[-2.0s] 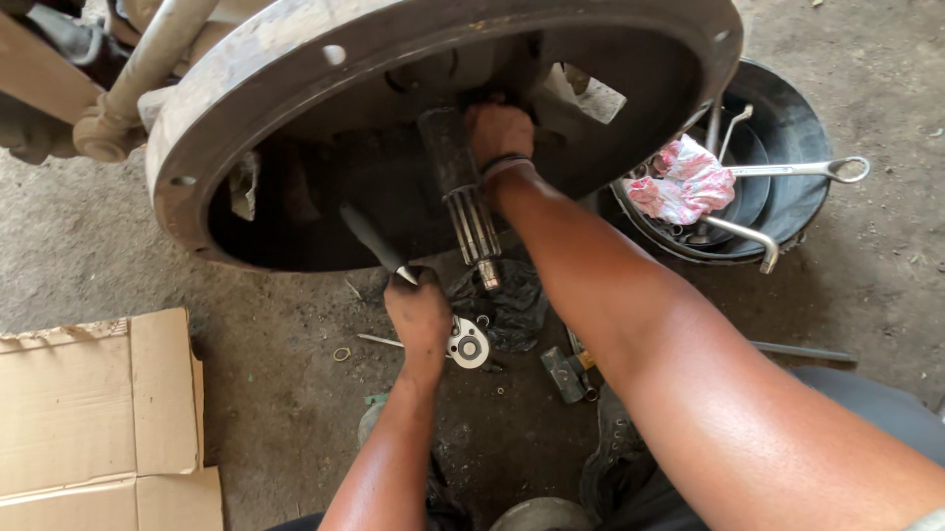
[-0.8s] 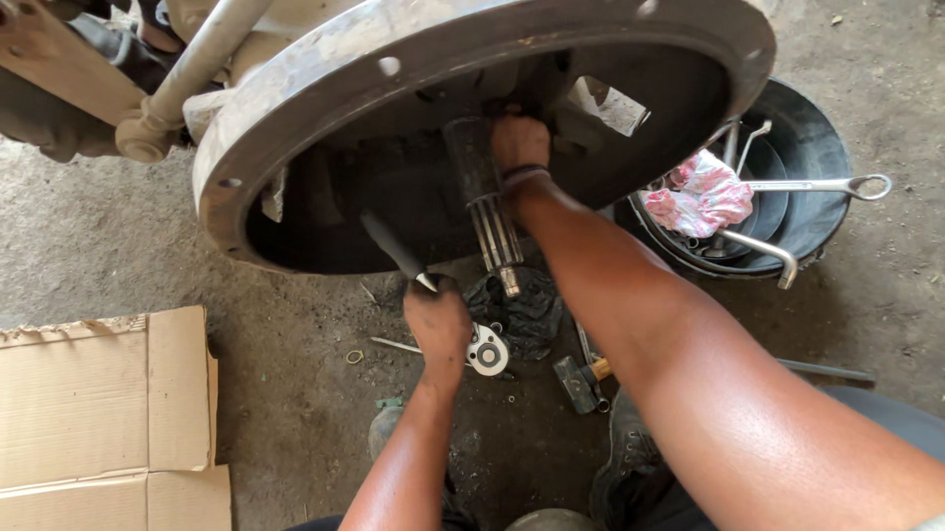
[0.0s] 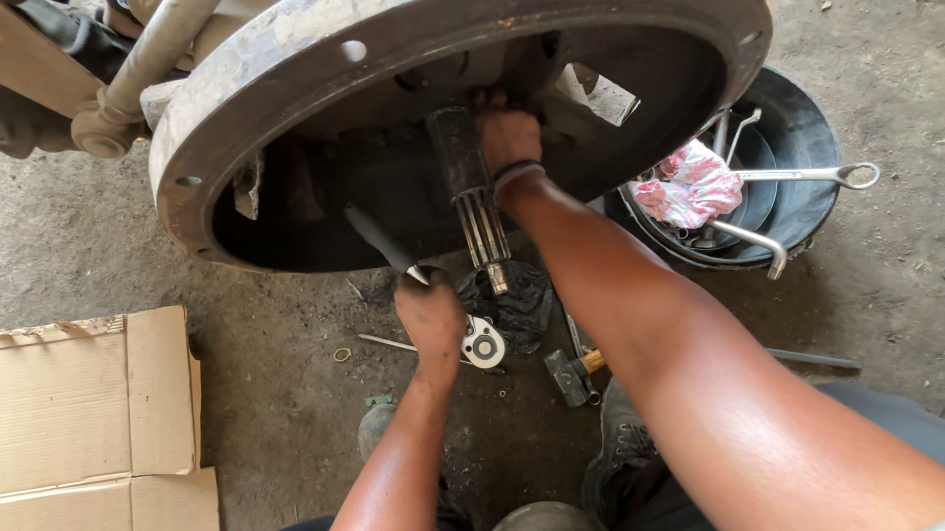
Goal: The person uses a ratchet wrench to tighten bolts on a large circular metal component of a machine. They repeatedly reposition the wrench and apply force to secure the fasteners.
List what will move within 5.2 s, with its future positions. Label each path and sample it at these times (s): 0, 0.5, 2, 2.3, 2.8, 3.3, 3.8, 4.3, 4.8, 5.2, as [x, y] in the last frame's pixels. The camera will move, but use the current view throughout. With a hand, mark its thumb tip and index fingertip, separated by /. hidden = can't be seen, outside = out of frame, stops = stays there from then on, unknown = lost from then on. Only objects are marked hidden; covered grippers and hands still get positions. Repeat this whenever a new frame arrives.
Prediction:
ratchet wrench with dark grip: [416, 274] [421, 274] [429, 275] [427, 275] [418, 276] [430, 279] [433, 280] [432, 276] [435, 271] [427, 269]
right hand: [490, 119]/[490, 112] [493, 116]/[492, 107] [484, 124]/[484, 130] [483, 133]/[486, 137] [490, 131]/[492, 129] [496, 124]/[492, 117] [497, 128]/[492, 119] [500, 147]/[505, 154] [496, 138]/[505, 135] [509, 133]/[516, 140]

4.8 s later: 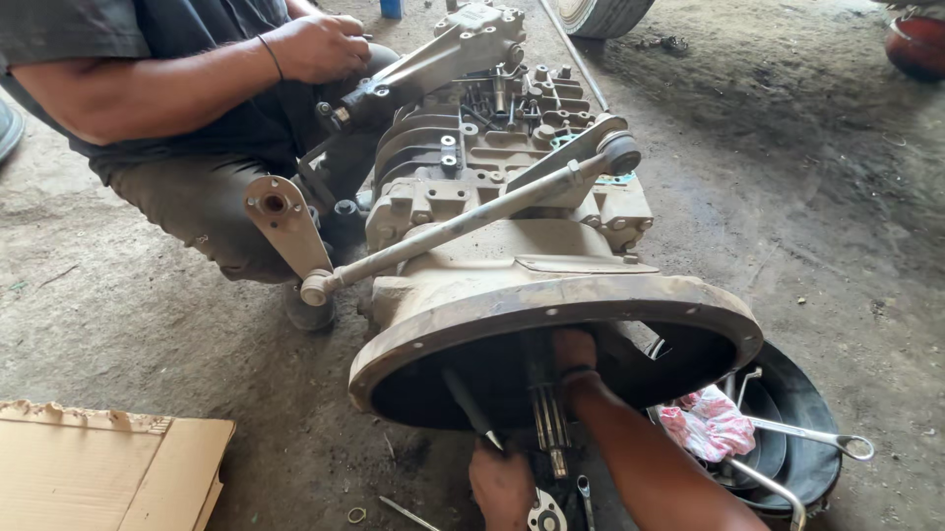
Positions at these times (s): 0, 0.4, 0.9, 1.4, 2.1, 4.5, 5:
ratchet wrench with dark grip: [495, 441] [490, 438] [498, 436] [496, 436] [490, 437] [462, 429] [463, 427]
pink and white rag: [707, 425] [707, 425] [707, 425] [707, 425] [707, 425] hidden [791, 355]
left hand: [512, 443]/[499, 436] [506, 439]/[499, 436] [511, 435]/[504, 429] [511, 436]/[506, 435] [507, 434]/[503, 436] [479, 421]/[473, 437] [479, 423]/[481, 438]

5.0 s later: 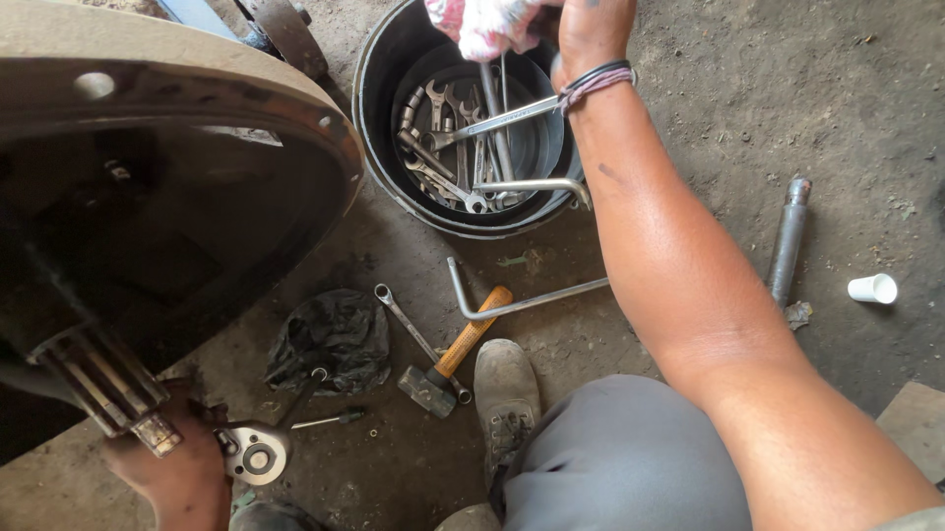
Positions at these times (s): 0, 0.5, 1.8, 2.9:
ratchet wrench with dark grip: [140, 417] [139, 414] [150, 426] [223, 401]
pink and white rag: [484, 21] [460, 26] [429, 125] [429, 125]
steel socket extension bar: [495, 118] [495, 118] [483, 73] [407, 300]
left hand: [168, 390]/[187, 400] [168, 390]/[180, 397] [184, 394]/[186, 402] [235, 388]/[233, 391]
right hand: outside outside/[511, 8] [492, 96]/[490, 104] [404, 314]/[408, 297]

